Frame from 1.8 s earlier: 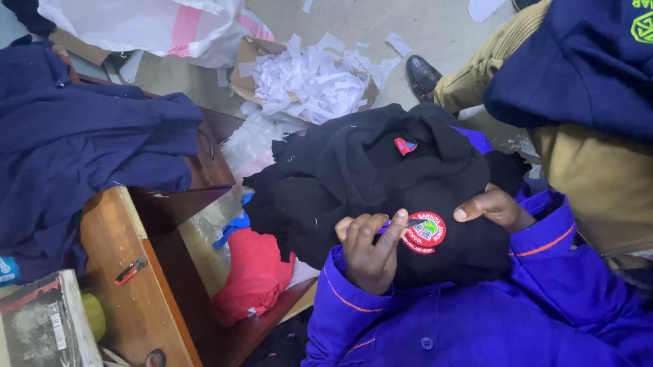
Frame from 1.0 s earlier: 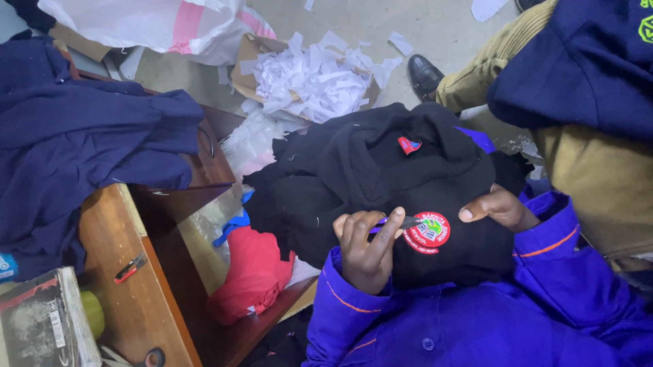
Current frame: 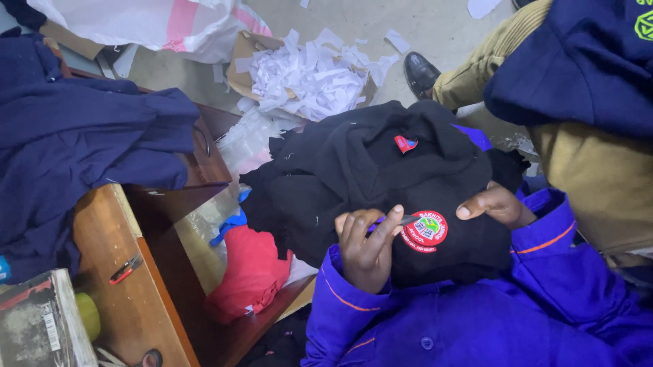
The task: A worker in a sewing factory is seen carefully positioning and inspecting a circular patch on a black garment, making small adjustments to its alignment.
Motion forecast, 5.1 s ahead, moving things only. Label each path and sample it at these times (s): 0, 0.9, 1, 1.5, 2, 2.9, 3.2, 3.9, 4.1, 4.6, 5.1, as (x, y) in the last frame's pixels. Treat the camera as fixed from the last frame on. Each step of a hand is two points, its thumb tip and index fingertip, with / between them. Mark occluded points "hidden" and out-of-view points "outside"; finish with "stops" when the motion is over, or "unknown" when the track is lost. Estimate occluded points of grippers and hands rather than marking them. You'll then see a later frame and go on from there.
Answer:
purple thread snips: (390, 224) (414, 241) (420, 243) (406, 240) (413, 238) (414, 244) (412, 244) (413, 245) (412, 245) (414, 245) (418, 242)
left hand: (399, 225)/(403, 209) (425, 246)/(405, 229) (430, 248)/(411, 232) (411, 242)/(392, 230) (418, 241)/(405, 230) (418, 248)/(406, 234) (418, 251)/(405, 234) (417, 249)/(405, 233) (419, 249)/(408, 232) stops
right hand: (462, 216)/(445, 200) (458, 211)/(449, 207) (458, 210)/(436, 185) (461, 210)/(438, 188) (462, 212)/(438, 186) (462, 206)/(432, 184) (462, 206)/(432, 180) (464, 206)/(441, 190) (465, 207)/(434, 178) stops

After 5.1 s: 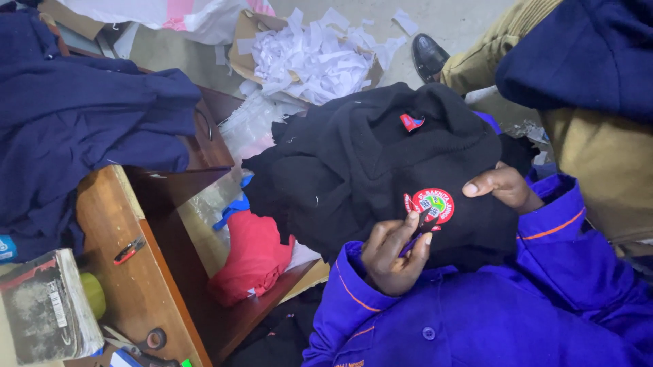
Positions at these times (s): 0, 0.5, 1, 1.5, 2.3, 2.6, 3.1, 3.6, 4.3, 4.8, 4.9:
right hand: (471, 192)/(442, 167) (472, 182)/(458, 176) (470, 186)/(451, 176) (469, 189)/(446, 177) (475, 192)/(450, 173) (480, 194)/(458, 179) (480, 195)/(455, 178) (477, 191)/(458, 182) (474, 189)/(455, 185) (476, 193)/(452, 183) (476, 193)/(449, 176)

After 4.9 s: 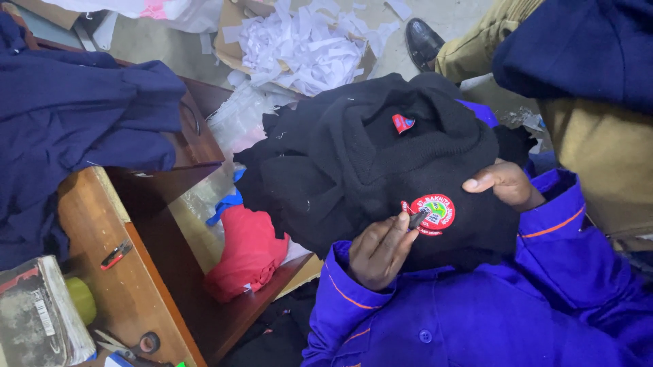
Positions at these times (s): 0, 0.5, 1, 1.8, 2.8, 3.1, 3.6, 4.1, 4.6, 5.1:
left hand: (412, 231)/(403, 218) (411, 238)/(403, 221) (415, 234)/(413, 229) (412, 226)/(410, 218) (422, 234)/(425, 223) (421, 236)/(418, 225) (420, 231)/(417, 219) (420, 232)/(419, 218) (434, 228)/(424, 206) (437, 227)/(424, 206)
right hand: (474, 188)/(445, 169) (472, 184)/(445, 169) (468, 182)/(452, 176) (474, 185)/(454, 176) (459, 171)/(446, 165) (459, 178)/(445, 171) (458, 186)/(441, 179) (455, 187)/(437, 173) (451, 193)/(435, 168) (455, 193)/(425, 147)

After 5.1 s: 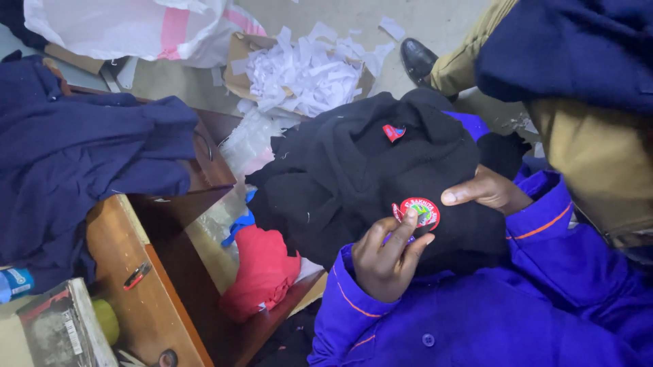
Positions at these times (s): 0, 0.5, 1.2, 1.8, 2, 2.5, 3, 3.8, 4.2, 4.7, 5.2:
purple thread snips: (408, 238) (410, 236) (413, 233) (413, 237) (415, 239) (415, 233) (411, 231) (398, 231) (399, 233) (399, 224) (399, 223)
left hand: (429, 234)/(413, 215) (430, 236)/(413, 214) (428, 233)/(415, 214) (429, 236)/(417, 218) (431, 236)/(419, 218) (426, 231)/(421, 219) (421, 229)/(417, 217) (407, 231)/(394, 211) (406, 237)/(392, 218) (402, 228)/(395, 212) (405, 229)/(400, 212)
right hand: (446, 202)/(416, 161) (444, 201)/(415, 168) (443, 200)/(420, 183) (441, 203)/(418, 183) (444, 202)/(421, 183) (446, 195)/(427, 180) (442, 203)/(418, 187) (447, 199)/(422, 181) (464, 200)/(433, 192) (454, 201)/(426, 167) (444, 205)/(426, 185)

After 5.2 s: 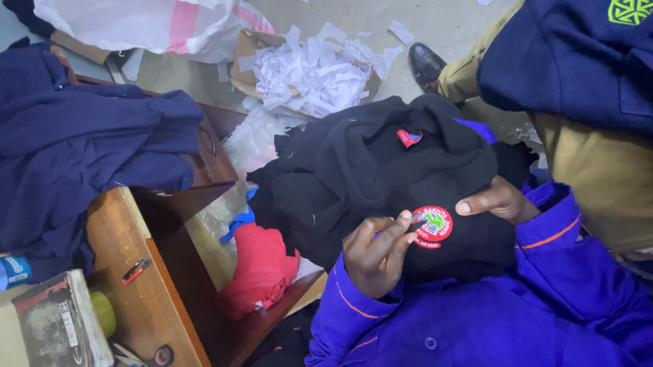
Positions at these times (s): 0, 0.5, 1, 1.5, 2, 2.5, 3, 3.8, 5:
purple thread snips: (409, 228) (412, 228) (411, 225) (402, 218) (390, 211) (395, 212) (392, 222) (396, 227) (398, 237)
left hand: (415, 234)/(411, 217) (418, 231)/(416, 215) (414, 229)/(413, 215) (405, 223)/(413, 211) (397, 216)/(418, 210) (404, 215)/(414, 209) (406, 226)/(408, 218) (404, 231)/(398, 218) (407, 238)/(407, 232)
right hand: (456, 211)/(438, 191) (456, 212)/(436, 188) (458, 207)/(442, 188) (449, 207)/(433, 191) (452, 206)/(436, 188) (452, 210)/(434, 192) (455, 206)/(437, 188) (467, 208)/(434, 168) (469, 194)/(450, 183)

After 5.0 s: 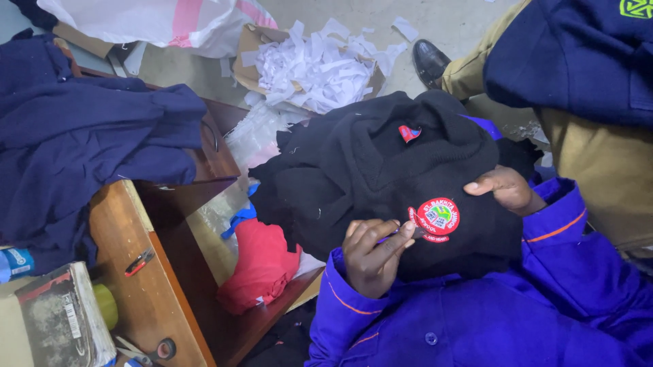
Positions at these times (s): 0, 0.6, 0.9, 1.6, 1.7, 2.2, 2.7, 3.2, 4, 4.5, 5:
purple thread snips: (403, 232) (402, 231) (400, 232) (399, 230) (399, 228) (397, 229) (400, 223) (397, 225) (395, 215) stops
left hand: (412, 233)/(412, 227) (408, 230)/(405, 226) (408, 235)/(408, 229) (405, 232)/(402, 222) (405, 231)/(400, 219) (411, 226)/(411, 225) (403, 224)/(401, 215) (405, 221)/(408, 214) (409, 212)/(417, 211) (398, 214)/(412, 215) (405, 210)/(411, 208)
right hand: (473, 191)/(453, 180) (468, 191)/(454, 190) (479, 190)/(465, 184) (470, 193)/(454, 191) (469, 193)/(442, 178) (470, 198)/(444, 178) (471, 202)/(443, 193) (472, 204)/(438, 174) (479, 200)/(443, 178) (477, 200)/(441, 176) (474, 202)/(438, 175)

